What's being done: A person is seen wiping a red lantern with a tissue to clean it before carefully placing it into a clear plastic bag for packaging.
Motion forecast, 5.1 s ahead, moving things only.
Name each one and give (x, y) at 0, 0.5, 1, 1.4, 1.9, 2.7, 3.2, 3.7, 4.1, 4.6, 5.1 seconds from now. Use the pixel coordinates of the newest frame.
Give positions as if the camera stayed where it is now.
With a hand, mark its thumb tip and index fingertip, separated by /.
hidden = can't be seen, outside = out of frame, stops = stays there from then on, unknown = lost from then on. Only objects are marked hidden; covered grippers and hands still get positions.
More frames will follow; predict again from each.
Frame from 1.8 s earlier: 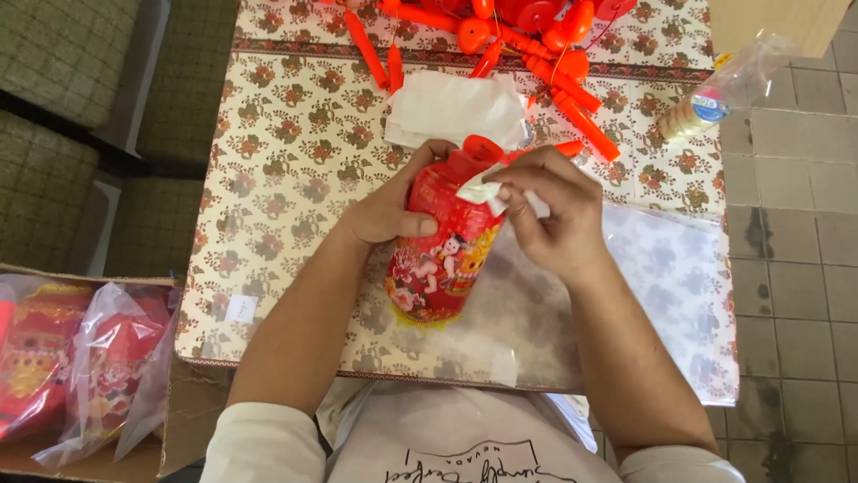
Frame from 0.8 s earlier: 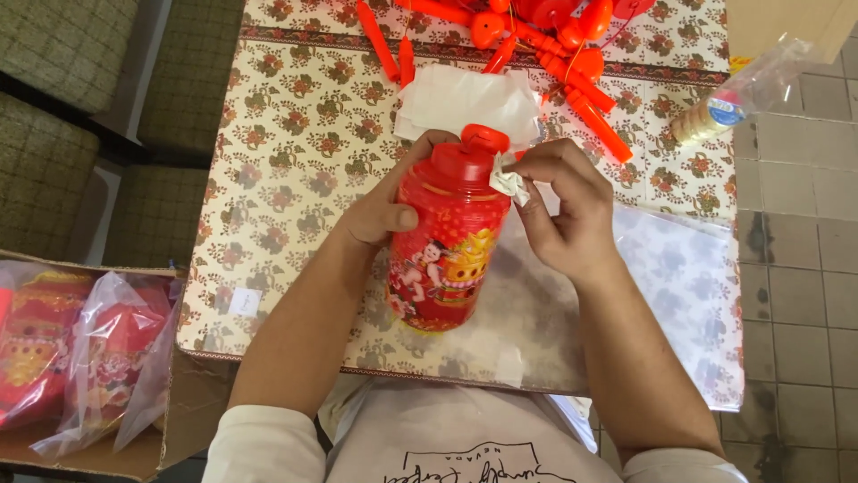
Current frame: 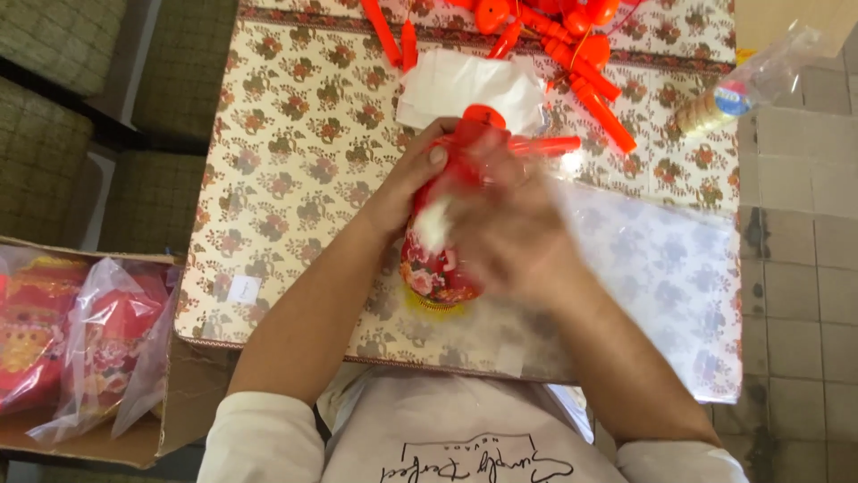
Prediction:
red decorated lantern: (448, 221) (440, 225) (433, 214) (437, 213) (446, 227) (452, 203) stops
crumpled white tissue: (433, 224) (467, 198) (443, 254) (459, 248) (507, 182) (468, 212) (464, 202) (505, 177) (500, 175) (459, 206) (438, 236)
left hand: (447, 157)/(472, 137) (424, 160)/(471, 142) (399, 140)/(451, 117) (401, 138)/(454, 112) (422, 152)/(469, 117) (440, 168)/(457, 103) (430, 181)/(451, 105) (394, 195)/(451, 102) (422, 169)/(464, 109) (425, 177)/(468, 127) (439, 187)/(465, 121)
right hand: (455, 236)/(458, 251) (485, 208)/(489, 207) (475, 249)/(460, 247) (481, 242)/(471, 231) (522, 186)/(518, 185) (475, 226)/(477, 216) (483, 212)/(483, 205) (515, 187)/(520, 174) (508, 194)/(505, 186) (477, 238)/(468, 238) (461, 232)/(452, 237)

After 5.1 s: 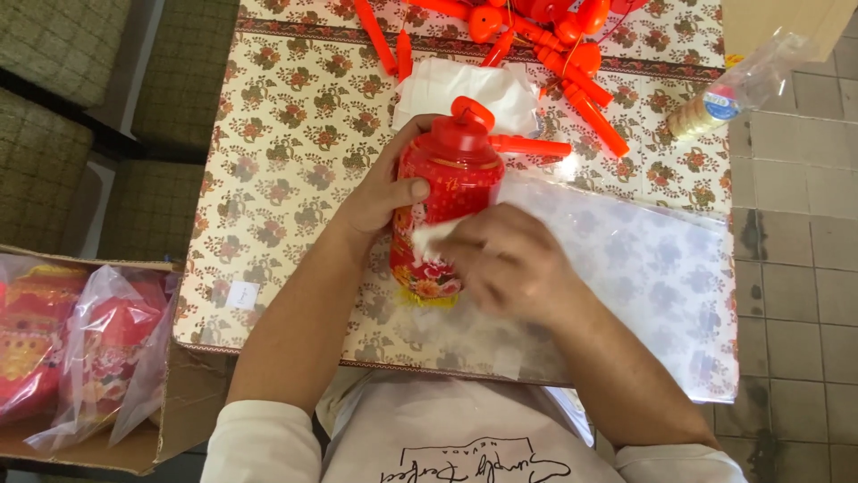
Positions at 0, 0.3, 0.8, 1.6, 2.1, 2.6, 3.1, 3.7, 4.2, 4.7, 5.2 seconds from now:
crumpled white tissue: (434, 239) (438, 231) (463, 193) (467, 195) (464, 203) (446, 224) (431, 251) (426, 270) (480, 181) (472, 181) (447, 204)
left hand: (436, 190)/(460, 127) (432, 192)/(467, 133) (414, 168)/(454, 124) (439, 194)/(461, 127) (439, 207)/(470, 131) (440, 189)/(461, 109) (409, 162)/(446, 118) (407, 139)/(439, 117) (397, 139)/(444, 112) (411, 140)/(455, 111) (428, 168)/(441, 109)
right hand: (457, 235)/(448, 240) (451, 239)/(443, 244) (484, 212)/(467, 209) (481, 219)/(470, 222) (482, 219)/(465, 215) (466, 237)/(453, 237) (458, 255)/(445, 260) (447, 271)/(439, 272) (500, 200)/(474, 191) (498, 194)/(471, 189) (475, 213)/(457, 213)

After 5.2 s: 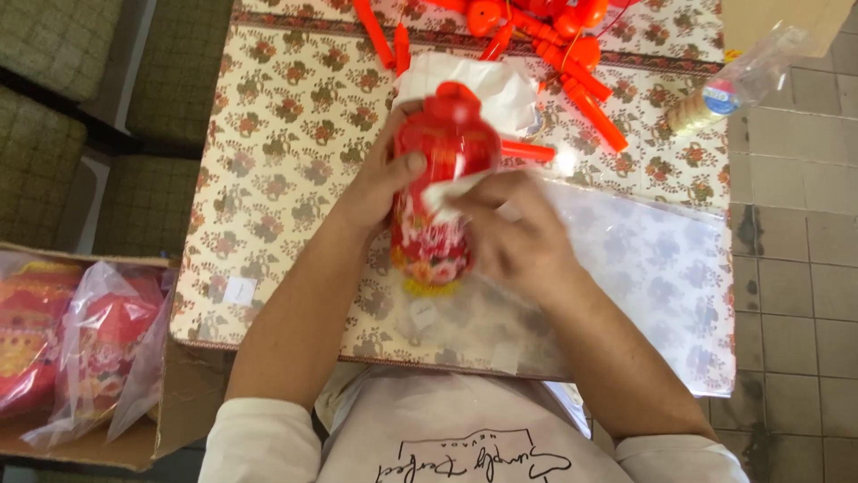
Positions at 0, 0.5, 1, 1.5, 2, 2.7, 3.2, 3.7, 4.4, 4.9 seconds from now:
red decorated lantern: (440, 196) (450, 200) (444, 222) (447, 197) (433, 188) (434, 190) (438, 201) (444, 235) (447, 225) (432, 206)
crumpled white tissue: (446, 197) (440, 233) (474, 187) (455, 206) (432, 239) (429, 251) (429, 244) (469, 198) (473, 176) (453, 203)
left hand: (428, 161)/(440, 102) (414, 168)/(454, 124) (430, 204)/(476, 139) (414, 154)/(455, 116) (390, 120)/(440, 109) (413, 142)/(440, 104) (412, 139)/(443, 117) (454, 234)/(481, 146) (446, 212)/(473, 135) (394, 139)/(445, 94)
right hand: (474, 206)/(457, 207) (459, 231)/(448, 237) (499, 199)/(475, 185) (478, 222)/(453, 214) (451, 241)/(441, 251) (450, 244)/(437, 255) (448, 246)/(437, 249) (483, 210)/(465, 191) (489, 186)/(474, 172) (475, 216)/(460, 214)

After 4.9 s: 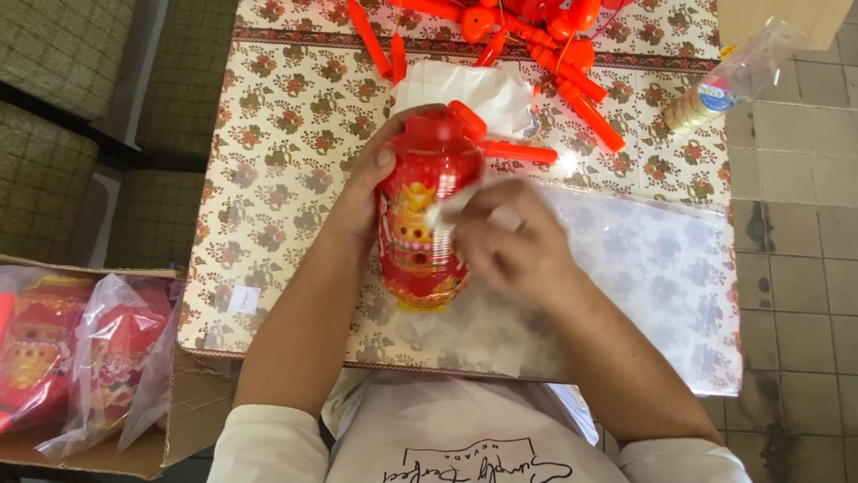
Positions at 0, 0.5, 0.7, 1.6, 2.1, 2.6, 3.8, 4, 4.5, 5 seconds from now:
red decorated lantern: (428, 215) (431, 197) (442, 201) (431, 190) (436, 194) (433, 188) (432, 212) (431, 223) (429, 221) (406, 196)
crumpled white tissue: (446, 211) (429, 232) (456, 184) (453, 193) (446, 210) (426, 251) (441, 209) (457, 185) (471, 173) (417, 246)
left hand: (387, 151)/(437, 106) (389, 148)/(418, 118) (408, 158)/(446, 115) (411, 160)/(427, 109) (436, 182)/(434, 102) (428, 177)/(437, 102) (432, 206)/(443, 136) (431, 207)/(452, 143) (422, 196)/(451, 138) (368, 136)/(407, 98)
right hand: (468, 223)/(454, 222) (443, 242)/(434, 243) (469, 203)/(456, 197) (475, 207)/(458, 199) (465, 224)/(451, 224) (438, 251)/(431, 259) (455, 218)/(445, 213) (476, 197)/(456, 183) (490, 187)/(472, 167) (434, 251)/(422, 252)

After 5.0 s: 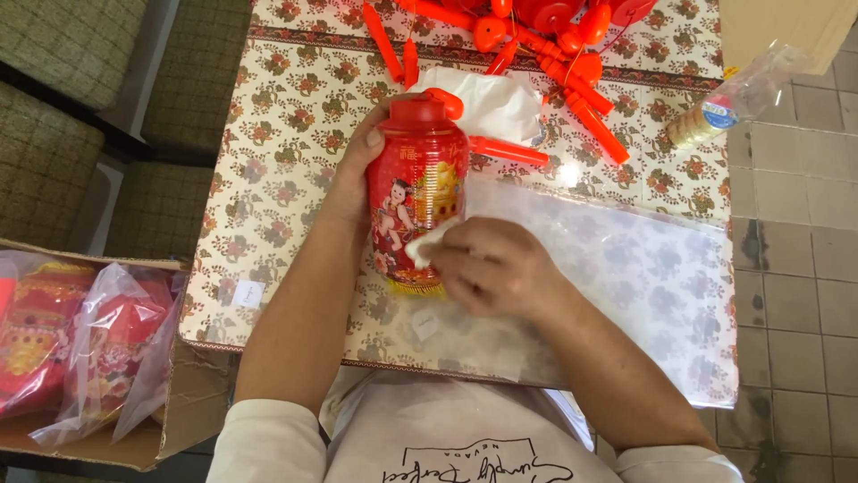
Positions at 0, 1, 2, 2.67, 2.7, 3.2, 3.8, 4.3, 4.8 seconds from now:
red decorated lantern: (417, 196) (427, 214) (430, 209) (435, 218) (435, 219) (425, 220) (432, 221) (423, 229) (425, 222)
crumpled white tissue: (428, 246) (431, 240) (440, 223) (478, 176) (480, 177) (478, 183) (477, 185) (468, 185) (475, 175)
left hand: (384, 135)/(421, 101) (419, 161)/(440, 115) (418, 152)/(449, 136) (443, 176)/(453, 134) (446, 178)/(454, 135) (415, 146)/(450, 129) (431, 183)/(454, 130) (430, 208)/(456, 150) (426, 168)/(439, 119)
right hand: (445, 251)/(432, 251) (452, 245)/(444, 241) (460, 232)/(452, 229) (484, 200)/(477, 199) (483, 203)/(476, 201) (485, 200)/(476, 193) (485, 204)/(475, 204) (487, 193)/(470, 183) (486, 198)/(474, 188)

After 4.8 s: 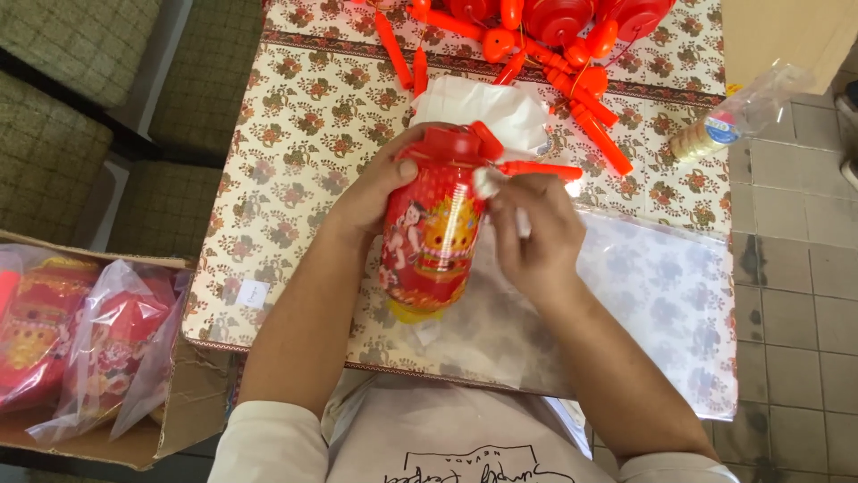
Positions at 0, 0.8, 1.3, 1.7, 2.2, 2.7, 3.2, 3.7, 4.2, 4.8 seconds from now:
red decorated lantern: (434, 225) (413, 219) (362, 221) (410, 200) (458, 203) (517, 190) (545, 174) (537, 196) (537, 206) (549, 211)
crumpled white tissue: (487, 181) (541, 170) (544, 169) (544, 169) (544, 169) hidden hidden hidden hidden hidden
clear plastic bag: (307, 243) (307, 243) (307, 243) (307, 243) (307, 243) (307, 243) (372, 252) (379, 246) (359, 229) (364, 233)
left hand: (439, 172)/(450, 126) (382, 194)/(428, 139) (363, 183)/(415, 125) (378, 173)/(416, 101) (442, 173)/(454, 115) (439, 158)/(453, 160) (454, 290)/(498, 240) (413, 212)/(427, 208) (460, 237)/(459, 186) (428, 208)/(431, 207)
right hand: (497, 204)/(485, 194) (547, 169)/(538, 170) (474, 206)/(470, 150) (471, 191)/(454, 180) (476, 224)/(490, 135) (524, 195)/(552, 106) (552, 171)/(588, 98) (544, 201)/(570, 104) (539, 202)/(560, 119) (563, 219)/(563, 120)

